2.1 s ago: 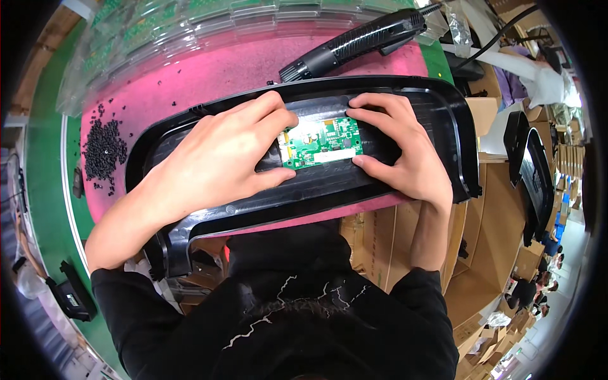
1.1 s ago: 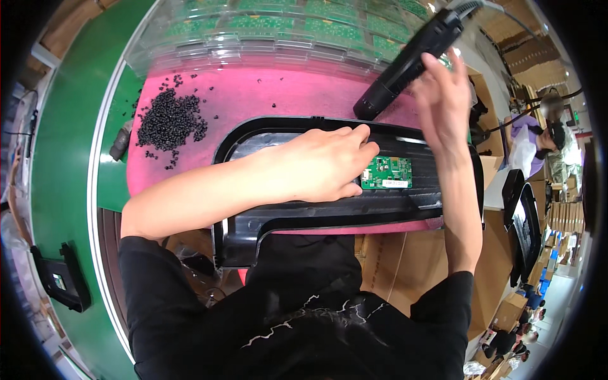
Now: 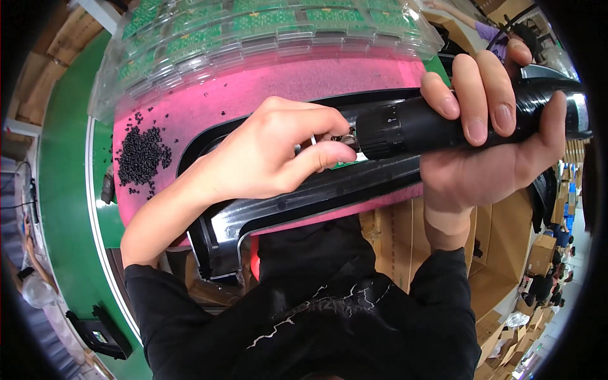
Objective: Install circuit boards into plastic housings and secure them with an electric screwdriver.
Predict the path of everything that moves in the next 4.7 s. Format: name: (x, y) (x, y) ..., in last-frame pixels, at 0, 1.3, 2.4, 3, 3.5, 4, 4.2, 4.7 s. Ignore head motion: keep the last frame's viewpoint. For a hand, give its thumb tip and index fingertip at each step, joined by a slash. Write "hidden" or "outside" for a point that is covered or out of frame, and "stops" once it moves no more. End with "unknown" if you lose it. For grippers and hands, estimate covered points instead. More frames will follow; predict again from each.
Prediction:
black electric screwdriver: (465, 120) (444, 167) (450, 164) (466, 99) (450, 89) (433, 130) (443, 146) (437, 162)
black plastic housing: (318, 176) (318, 176) (318, 176) (332, 175) (331, 173) (322, 179) stops
green circuit board: (346, 160) (346, 160) (346, 160) (357, 144) (356, 144) (353, 139) stops
left hand: (341, 151)/(337, 147) (331, 152)/(341, 139) (334, 150)/(334, 143) (320, 173)/(307, 162) (311, 176)/(294, 167) (326, 164)/(319, 148) (329, 168)/(324, 150) (342, 168)/(332, 157)
right hand: (564, 112)/(524, 54) (524, 295)/(557, 189) (534, 264)/(548, 172) (471, 89)/(443, 58) (457, 80)/(428, 52) (539, 158)/(510, 91) (541, 192)/(525, 124) (538, 246)/(540, 155)

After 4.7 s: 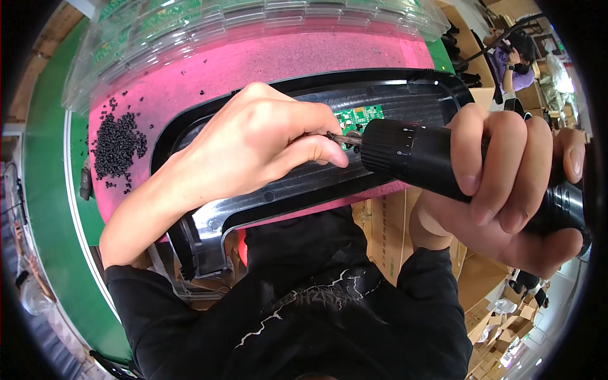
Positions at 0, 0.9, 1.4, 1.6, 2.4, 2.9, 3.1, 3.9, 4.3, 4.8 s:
black electric screwdriver: (465, 166) (478, 85) (462, 73) (464, 81) (473, 156) (485, 89) (477, 87) (485, 102) (481, 94) (479, 116)
black plastic housing: (313, 171) (328, 161) (322, 159) (320, 158) (313, 173) (333, 161) (332, 160) (330, 161) (330, 162) (324, 163)
left hand: (341, 157)/(329, 142) (303, 157)/(281, 148) (298, 158)/(274, 150) (304, 155)/(281, 148) (326, 161)/(316, 138) (318, 161)/(308, 143) (316, 163)/(306, 145) unknown
right hand: (553, 273)/(573, 178) (497, 71)/(463, 37) (477, 55)/(440, 28) (500, 71)/(463, 37) (563, 240)/(568, 148) (510, 85)/(477, 42) (504, 82)/(470, 42) (516, 106)/(484, 56) (493, 87)/(466, 46) (554, 147)/(531, 83)

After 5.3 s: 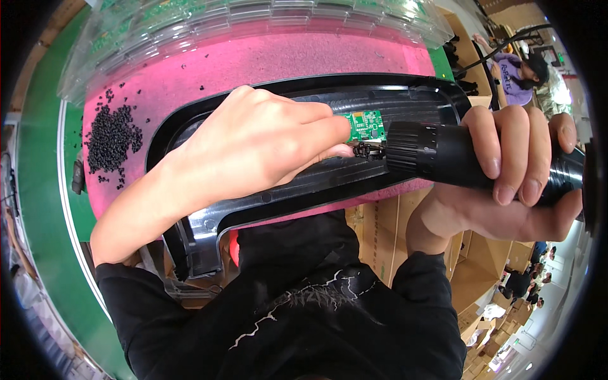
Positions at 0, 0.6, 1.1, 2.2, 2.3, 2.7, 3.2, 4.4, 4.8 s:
black electric screwdriver: (480, 157) (492, 136) (485, 102) (467, 75) (473, 84) (488, 100) (478, 90) (475, 143) (453, 98)
black plastic housing: (318, 171) (318, 171) (331, 166) (328, 166) (327, 164) (330, 164) (329, 165) (314, 167) (314, 167)
green circuit board: (361, 127) (361, 127) (358, 133) (356, 133) (356, 133) (357, 132) (357, 133) (346, 140) (346, 140)
left hand: (322, 152)/(319, 135) (322, 153)/(315, 130) (319, 167)/(307, 146) (311, 165)/(298, 145) (314, 163)/(302, 144) (315, 163)/(304, 144) (316, 162)/(302, 143) (324, 120)/(326, 106) (308, 114)/(307, 102)
right hand: (573, 217)/(568, 145) (562, 198)/(553, 115) (508, 94)/(478, 56) (454, 48)/(443, 33) (466, 60)/(449, 39) (513, 94)/(483, 51) (496, 79)/(465, 47) (568, 194)/(554, 101) (480, 84)/(431, 37)

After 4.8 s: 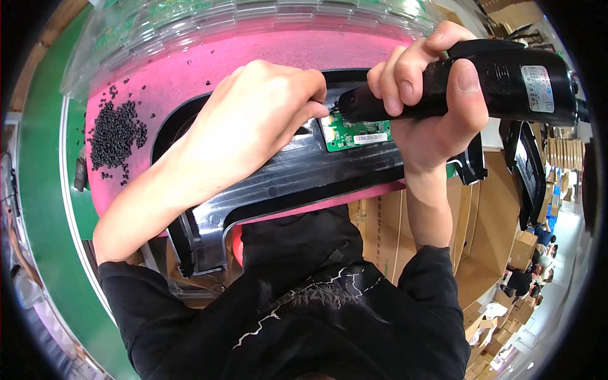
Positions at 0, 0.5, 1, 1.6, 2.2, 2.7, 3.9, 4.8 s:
black electric screwdriver: (456, 89) (432, 45) (475, 144) (465, 129) (420, 117) (451, 126) (503, 129) (492, 113)
black plastic housing: (315, 160) (312, 157) (314, 161) (314, 161) (314, 161) (311, 162) (333, 157) (338, 154)
left hand: (313, 108)/(313, 96) (306, 109)/(310, 96) (334, 129)/(338, 109) (323, 104)/(319, 95) (320, 114)/(313, 104) (315, 134)/(316, 118) (311, 148)/(328, 117) (307, 141)/(326, 118)
right hand: (481, 75)/(433, 32) (379, 21)/(369, 19) (572, 200)/(554, 112) (517, 132)/(454, 69) (464, 145)/(409, 76) (454, 146)/(397, 66) (541, 141)/(507, 82) (501, 113)/(469, 76)

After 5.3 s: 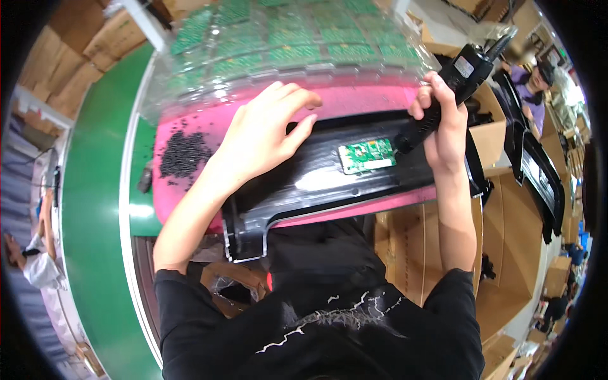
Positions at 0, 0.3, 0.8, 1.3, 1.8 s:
black electric screwdriver: (445, 100) (410, 80) (390, 77) stops
black plastic housing: (342, 173) (340, 186) (296, 192) (302, 199) (180, 125)
green circuit board: (368, 156) (370, 173) (315, 176) (317, 190) (166, 150)
left hand: (309, 124)/(313, 108) (274, 165)/(264, 152) (216, 188)/(205, 187) (217, 207)/(212, 204) (125, 260)/(117, 253)
right hand: (432, 77)/(428, 79) (442, 61)/(436, 57) unknown

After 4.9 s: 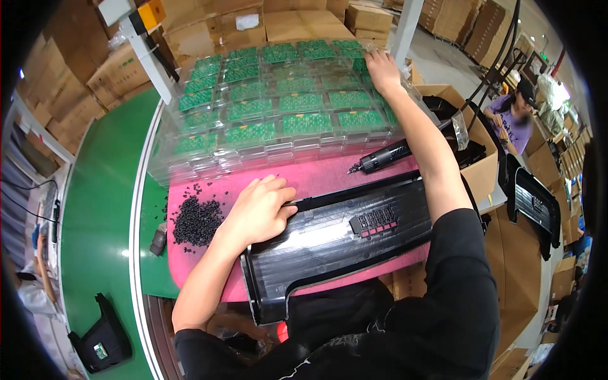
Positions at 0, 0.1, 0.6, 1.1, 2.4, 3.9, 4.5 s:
black electric screwdriver: (391, 154) (391, 154) (391, 154) (391, 154) (391, 154) (421, 197) (425, 198)
green circuit board: (362, 65) (363, 63) (336, 161) (373, 202) (367, 223) (367, 214) (367, 214)
left hand: (291, 209)/(283, 204) (292, 210)/(283, 204) (319, 225)/(333, 175) (347, 231)/(351, 188) (334, 249)/(345, 208) (356, 237)/(354, 256) (342, 212)/(343, 204)
right hand: (372, 65)/(367, 56) (377, 65)/(373, 59) (353, 166)/(339, 148) (397, 218)/(396, 176) (440, 153)/(441, 129) (485, 175)/(461, 162) (501, 202)/(482, 176)

